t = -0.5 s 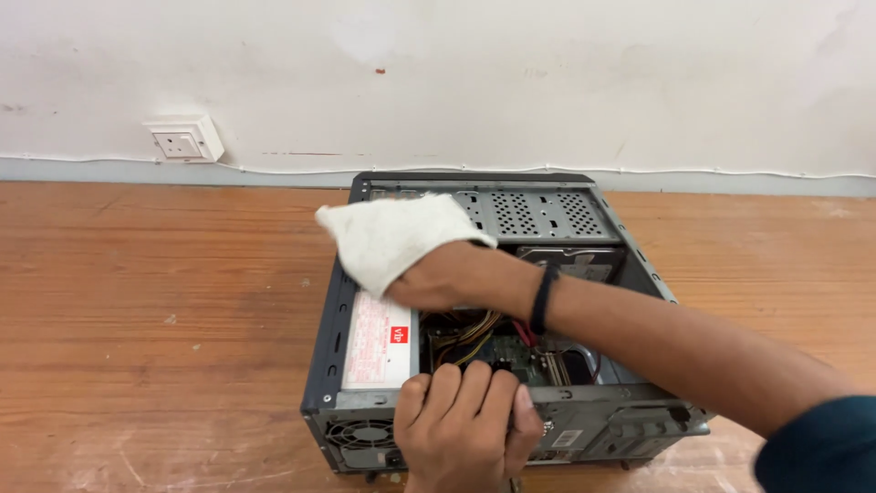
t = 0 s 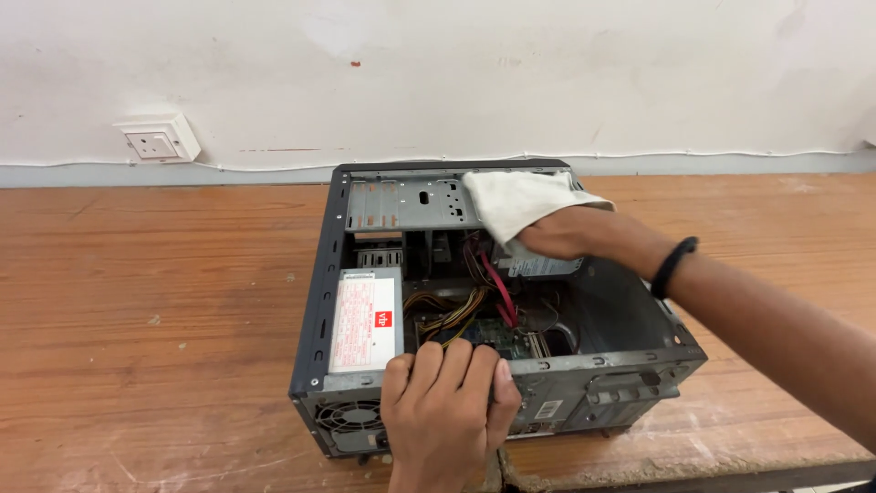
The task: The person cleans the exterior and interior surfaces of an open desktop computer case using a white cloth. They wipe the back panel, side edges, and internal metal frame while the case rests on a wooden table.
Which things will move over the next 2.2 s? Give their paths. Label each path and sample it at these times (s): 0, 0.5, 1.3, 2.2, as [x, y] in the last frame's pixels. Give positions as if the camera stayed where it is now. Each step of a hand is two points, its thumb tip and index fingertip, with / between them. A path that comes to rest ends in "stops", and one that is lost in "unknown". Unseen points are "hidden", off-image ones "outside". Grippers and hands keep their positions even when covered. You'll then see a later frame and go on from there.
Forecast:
white cloth: [520, 203] [384, 210] [445, 214] [391, 203]
right hand: [513, 228]/[498, 223] [389, 243]/[382, 238] [433, 247]/[424, 238] [367, 244]/[354, 233]

